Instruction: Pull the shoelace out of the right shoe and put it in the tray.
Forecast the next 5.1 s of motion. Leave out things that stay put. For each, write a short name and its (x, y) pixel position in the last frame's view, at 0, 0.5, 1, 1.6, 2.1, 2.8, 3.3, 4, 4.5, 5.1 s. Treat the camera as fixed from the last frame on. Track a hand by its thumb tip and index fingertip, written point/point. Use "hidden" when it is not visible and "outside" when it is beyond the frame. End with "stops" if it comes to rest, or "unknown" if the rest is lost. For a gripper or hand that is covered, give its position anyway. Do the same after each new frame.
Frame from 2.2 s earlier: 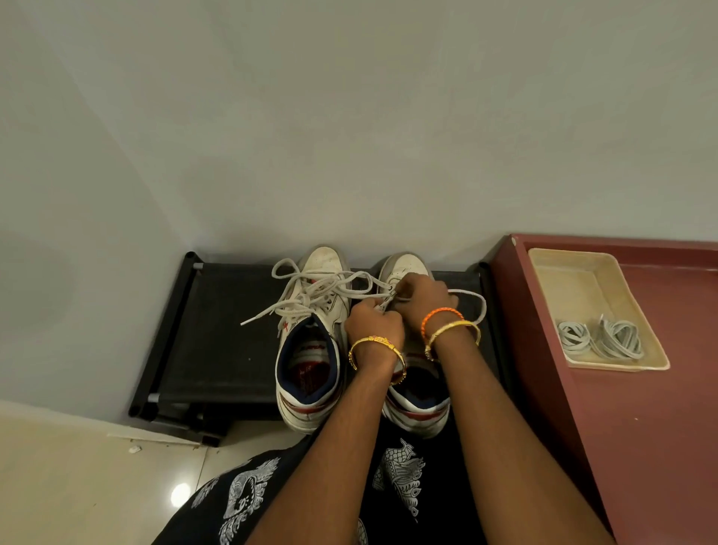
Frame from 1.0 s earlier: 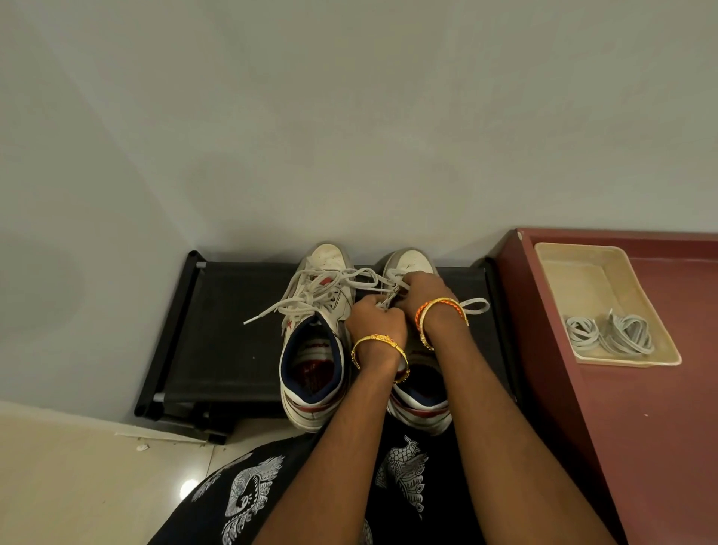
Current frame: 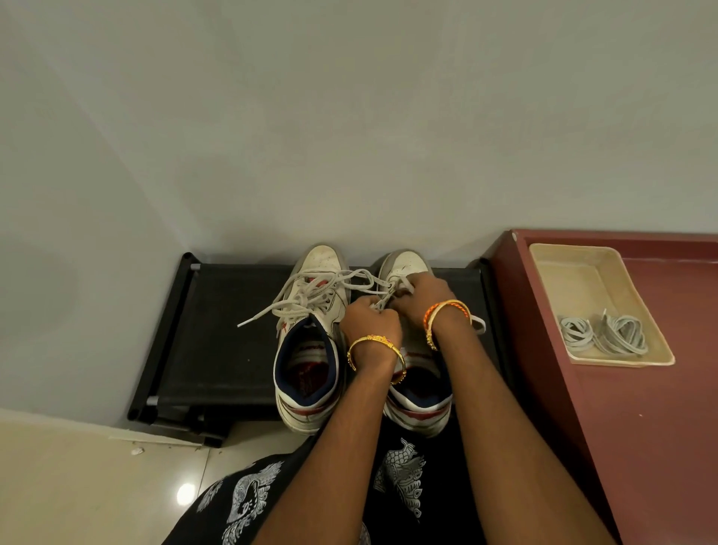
off-white shoelace: (393, 287) (416, 290) (470, 284) (429, 288) (435, 290) (424, 283) (425, 282) (424, 285) (403, 277) (423, 287)
left hand: (381, 312)/(382, 297) (372, 313)/(377, 299) (394, 290)/(395, 266) (406, 296)/(414, 279) (423, 304)/(423, 283) (397, 272)/(399, 277) (421, 277)/(413, 277) (417, 283)/(420, 289) (392, 235)/(385, 237) (416, 287)/(403, 291)
right hand: (396, 299)/(404, 287) (439, 276)/(431, 283) (449, 277)/(476, 265) (435, 294)/(433, 298) (437, 302)/(434, 296) (436, 294)/(434, 297) stops

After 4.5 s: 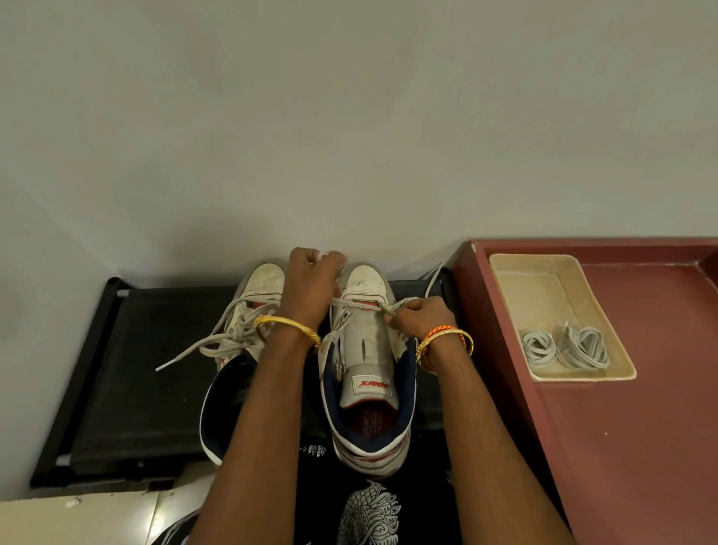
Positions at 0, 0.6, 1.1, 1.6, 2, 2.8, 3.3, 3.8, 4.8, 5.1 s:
white sneaker with navy lining: (369, 366) (373, 367) (370, 366) (373, 366) (370, 367) (374, 366) (371, 367) (367, 367) (386, 358) (381, 362)
off-white shoelace: (351, 302) (379, 308) (352, 263) (375, 309) (354, 293) (371, 309) (360, 288) (302, 301) (339, 294) (338, 302)
left hand: (338, 256)/(329, 258) (370, 309)/(358, 313) (332, 228)/(343, 227) (376, 320)/(366, 306) (373, 292)/(370, 296) (370, 312)/(366, 298) (366, 276)/(360, 275) (225, 212)/(236, 217) (347, 334)/(331, 307) (351, 330)/(334, 329)
right hand: (390, 315)/(389, 316) (390, 313)/(388, 313) (390, 313)/(390, 317) (389, 315)/(386, 319) (389, 314)/(390, 315) (389, 314)/(390, 314) (389, 313)/(391, 315) (381, 309)/(381, 296) (377, 299)/(374, 299) (375, 306)/(373, 305)

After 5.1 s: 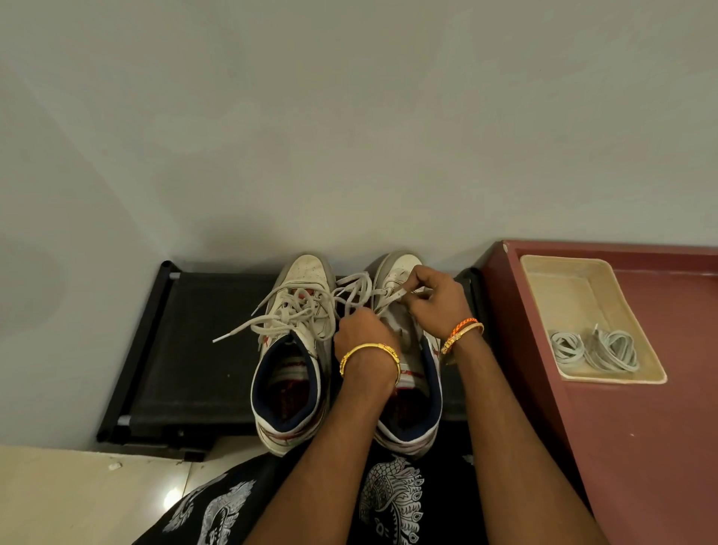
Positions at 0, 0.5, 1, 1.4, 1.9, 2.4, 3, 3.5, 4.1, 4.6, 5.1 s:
off-white shoelace: (372, 292) (400, 260) (376, 295) (374, 294) (420, 283) (368, 297) (397, 304) (382, 295) (379, 306) (413, 300) (369, 291)
left hand: (385, 319)/(368, 318) (377, 327)/(364, 321) (379, 321)/(367, 323) (365, 316)/(359, 318) (372, 320)/(362, 318) (373, 315)/(362, 318) (368, 322)/(357, 320) (376, 318)/(364, 318) (379, 320)/(365, 320) (372, 317)/(361, 320) (374, 314)/(362, 318)
right hand: (408, 298)/(407, 297) (422, 228)/(432, 228) (393, 300)/(392, 296) (394, 293)/(389, 294) (429, 235)/(428, 255) (385, 302)/(392, 297) (403, 299)/(406, 314) (392, 299)/(401, 292) (397, 325)/(397, 323) (413, 275)/(419, 291) (381, 297)/(385, 291)

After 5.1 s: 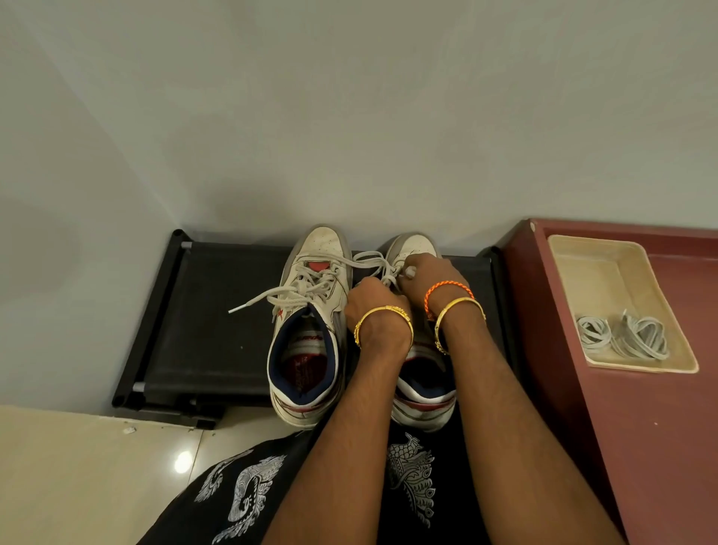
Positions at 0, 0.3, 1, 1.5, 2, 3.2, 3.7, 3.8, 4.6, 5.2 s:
white sneaker with navy lining: (423, 339) (426, 335) (425, 334) (425, 336) (430, 335) (481, 445) (488, 473) (488, 473) (440, 343) (437, 339)
off-white shoelace: (387, 267) (386, 270) (421, 279) (395, 269) (399, 280) (635, 67) (535, 258) (563, 304) (686, 379) (678, 379)
left hand: (393, 291)/(380, 294) (394, 289)/(381, 294) (390, 294)/(377, 292) (391, 285)/(390, 277) (395, 286)/(384, 280) (490, 302)/(481, 308) (619, 257)/(645, 258) (648, 288)/(622, 260) (458, 399)/(433, 383) (453, 386)/(420, 396)
right hand: (400, 273)/(404, 268) (407, 285)/(399, 292) (429, 239)/(435, 255) (399, 279)/(406, 275) (412, 302)/(418, 301) outside (585, 353)/(594, 340) (640, 346)/(630, 359) outside (715, 431)/(709, 394)

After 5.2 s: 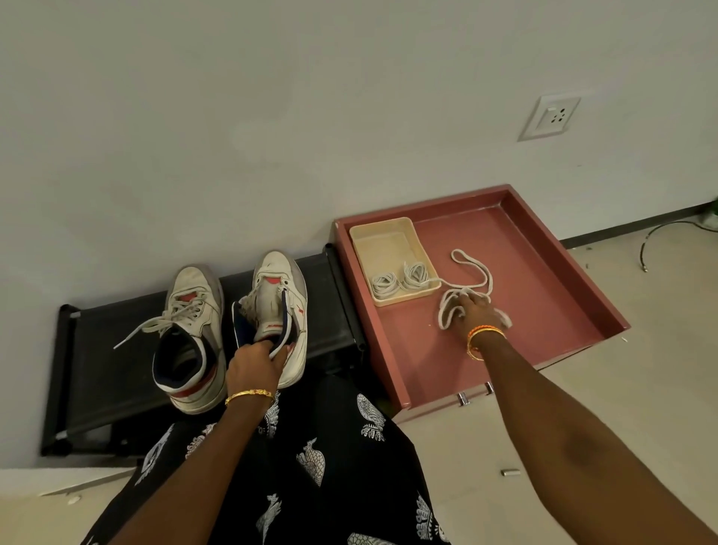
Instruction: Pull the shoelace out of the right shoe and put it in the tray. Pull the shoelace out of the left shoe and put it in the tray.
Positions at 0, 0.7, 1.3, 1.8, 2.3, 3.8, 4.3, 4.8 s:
white sneaker with navy lining: (191, 338) (191, 338) (191, 338) (179, 347) stops
off-white shoelace: (466, 294) (486, 297) stops
off-white shoelace: (173, 317) (173, 317) (173, 317) (175, 317) (172, 304) (206, 315) (182, 314) (177, 315)
left hand: (287, 345)/(272, 359) (293, 341)/(275, 349) (227, 334)/(218, 327) (176, 347)/(169, 329) (177, 340)/(173, 322) (177, 321)/(179, 313) (151, 314)/(151, 309) (173, 329)/(164, 306)
right hand: (460, 318)/(459, 298) (441, 288)/(441, 272) (333, 299)/(328, 295) (178, 316)/(164, 309) (150, 279)/(149, 276) (189, 322)/(180, 317) (168, 306)/(166, 309) (162, 302)/(159, 301)

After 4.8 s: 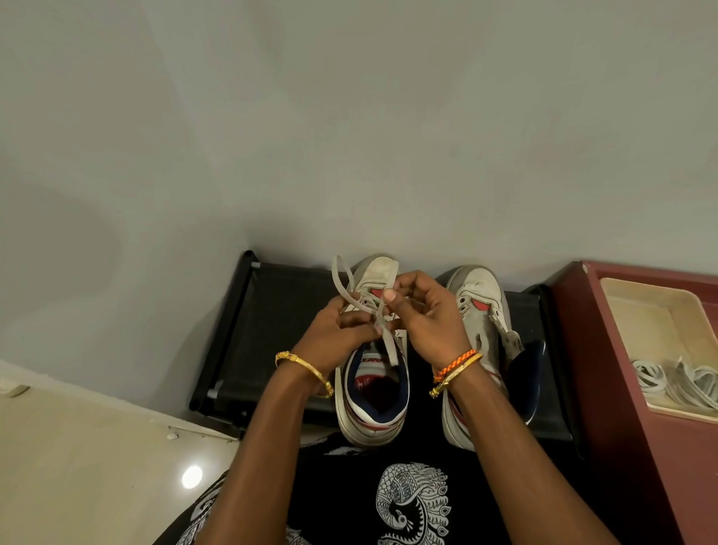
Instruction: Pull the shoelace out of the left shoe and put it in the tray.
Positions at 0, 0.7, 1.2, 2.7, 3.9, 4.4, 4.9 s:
off-white shoelace: (368, 308) (438, 264) (391, 315) (320, 326) (299, 328) (371, 317) (375, 319)
left hand: (378, 331)/(369, 296) (389, 347)/(385, 320) (379, 337)/(381, 335) (153, 284)/(211, 300) (397, 322)/(394, 314) (354, 304)/(360, 291) (389, 331)/(389, 324)
right hand: (386, 295)/(388, 294) (519, 201)/(528, 202) (381, 327)/(404, 304) (366, 326)/(372, 307) (401, 341)/(415, 341) (396, 343)/(412, 345) (393, 348)/(410, 349)

